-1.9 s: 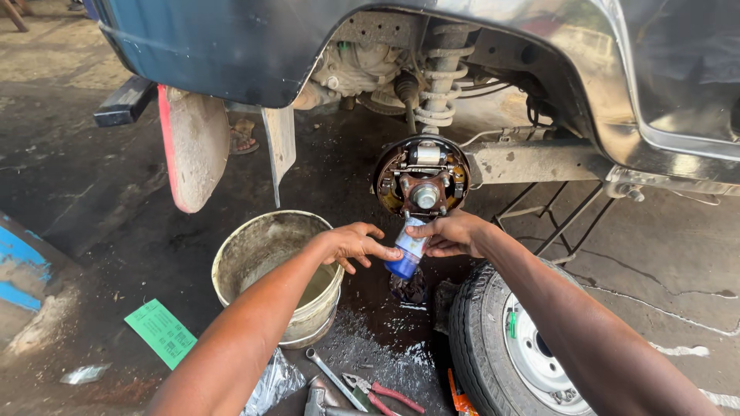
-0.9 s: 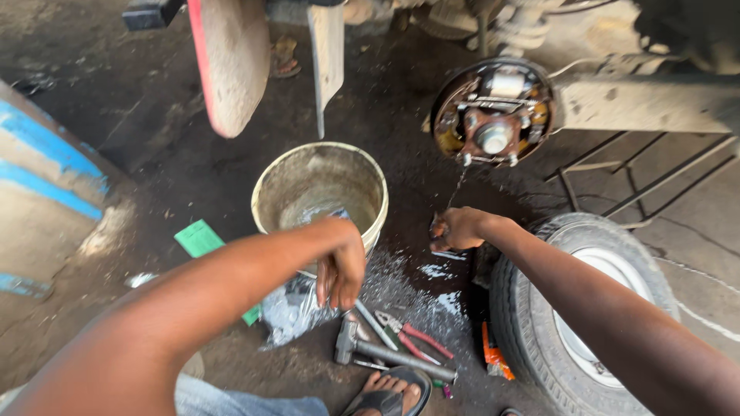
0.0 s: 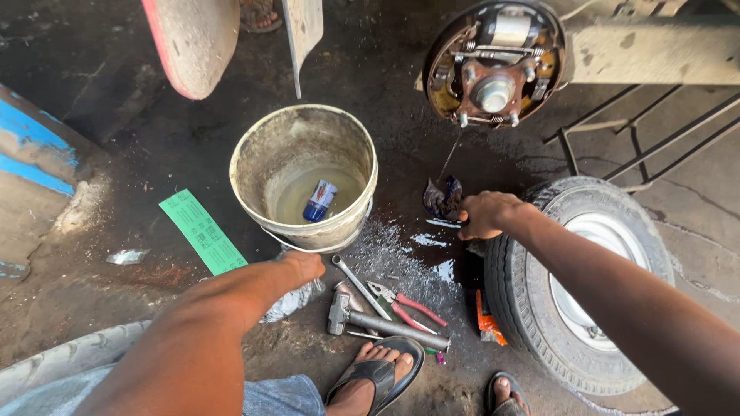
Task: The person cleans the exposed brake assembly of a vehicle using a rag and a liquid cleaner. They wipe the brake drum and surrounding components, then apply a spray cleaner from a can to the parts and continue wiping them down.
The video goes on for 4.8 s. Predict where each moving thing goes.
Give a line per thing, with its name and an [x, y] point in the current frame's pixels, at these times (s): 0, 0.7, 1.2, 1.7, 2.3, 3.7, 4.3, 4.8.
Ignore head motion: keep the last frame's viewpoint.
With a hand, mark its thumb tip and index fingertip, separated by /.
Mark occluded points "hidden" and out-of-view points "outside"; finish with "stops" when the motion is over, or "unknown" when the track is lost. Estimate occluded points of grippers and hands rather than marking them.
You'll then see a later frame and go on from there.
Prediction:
clear plastic bag: [289, 300] [587, 215] [617, 257] [585, 195] [578, 208] [576, 228] [588, 222] [570, 238]
light blue rag: [287, 303] [595, 218] [624, 252] [595, 202] [586, 208] [588, 208] [599, 194] [619, 171]
left hand: [299, 280]/[308, 277] [535, 156]/[518, 155] [595, 153]/[589, 180] [503, 156]/[497, 177] [499, 168]/[488, 175] [515, 227]/[505, 178] [546, 216]/[536, 169] [551, 217]/[535, 186]
right hand: [460, 239]/[463, 219] [558, 173]/[550, 163] [581, 170]/[573, 188] [535, 208]/[539, 183] [526, 208]/[522, 188] [554, 175]/[549, 178] [555, 158]/[555, 167] [673, 111]/[658, 108]

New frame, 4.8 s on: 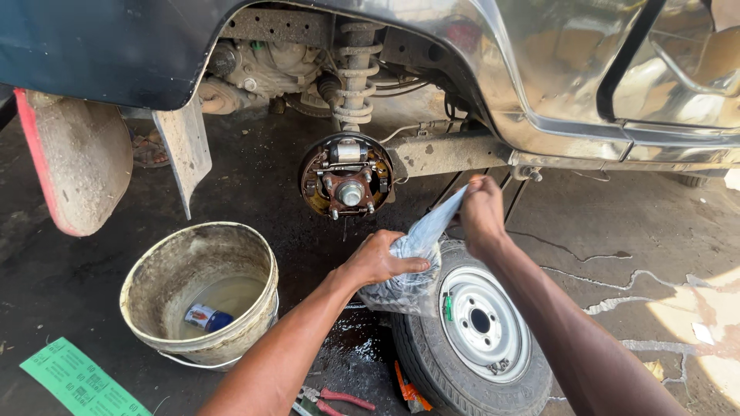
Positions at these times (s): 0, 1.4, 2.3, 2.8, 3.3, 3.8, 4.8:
light blue rag: [425, 233] [440, 221] [393, 179] [369, 173] [436, 220] [348, 170] [358, 175]
left hand: [424, 272]/[411, 249] [436, 234]/[426, 231] [340, 135]/[356, 162] [353, 152]/[361, 152] [393, 157]/[434, 177] [326, 132]/[344, 146] [325, 125]/[343, 151]
right hand: [474, 183]/[465, 182] [458, 161]/[454, 169] [433, 167]/[434, 161] [384, 175]/[376, 158] [447, 150]/[431, 135] [417, 112]/[364, 170] [360, 218]/[356, 186]

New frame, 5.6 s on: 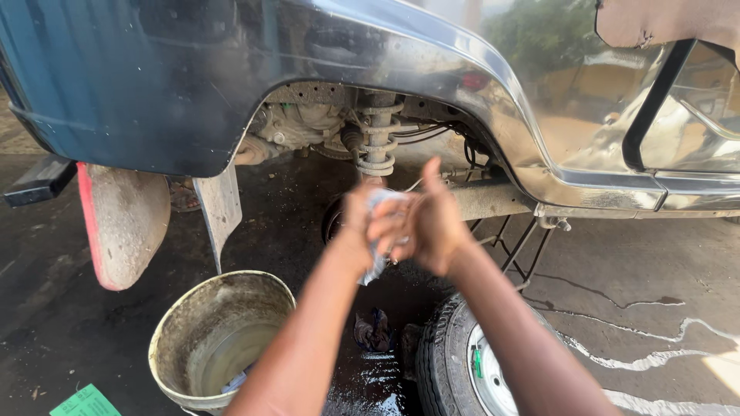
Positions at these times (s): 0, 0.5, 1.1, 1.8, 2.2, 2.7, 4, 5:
light blue rag: [379, 229] [413, 234] [416, 236] [389, 194] [405, 213] [410, 229] [416, 225] [421, 307]
left hand: [368, 180]/[396, 204] [416, 189]/[437, 205] [366, 176]/[352, 176] [355, 181]/[347, 176] [350, 177]/[346, 178] [354, 183]/[346, 189] [360, 176]/[349, 185] [360, 179]/[347, 190]
right hand: [447, 157]/[393, 210] [418, 218]/[421, 194] [411, 224]/[424, 217] [388, 194]/[390, 186] [408, 196]/[413, 196] [410, 208]/[410, 204] [412, 226]/[418, 213] [421, 283]/[421, 285]

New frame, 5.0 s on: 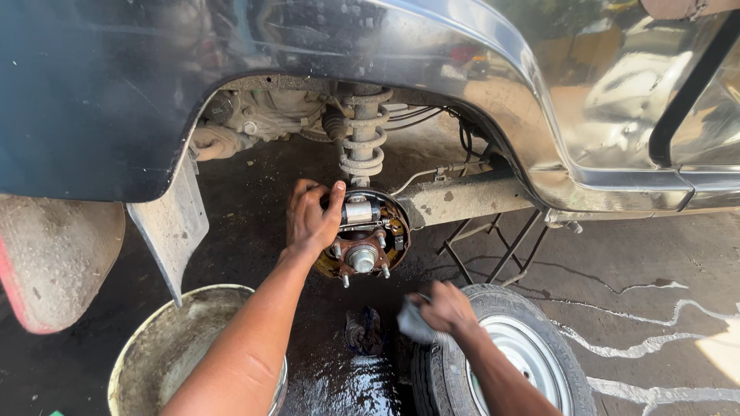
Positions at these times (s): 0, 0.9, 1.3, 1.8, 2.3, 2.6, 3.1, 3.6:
light blue rag: [415, 321] [390, 271] [398, 249] [386, 274] [402, 260] [362, 291] [390, 228] [401, 219]
right hand: [414, 296]/[414, 297] [400, 257]/[401, 248] [405, 246]/[409, 236] [400, 259]/[404, 253] [404, 260]/[414, 244] [379, 275]/[380, 259] [403, 222]/[400, 212] [410, 216]/[410, 197]

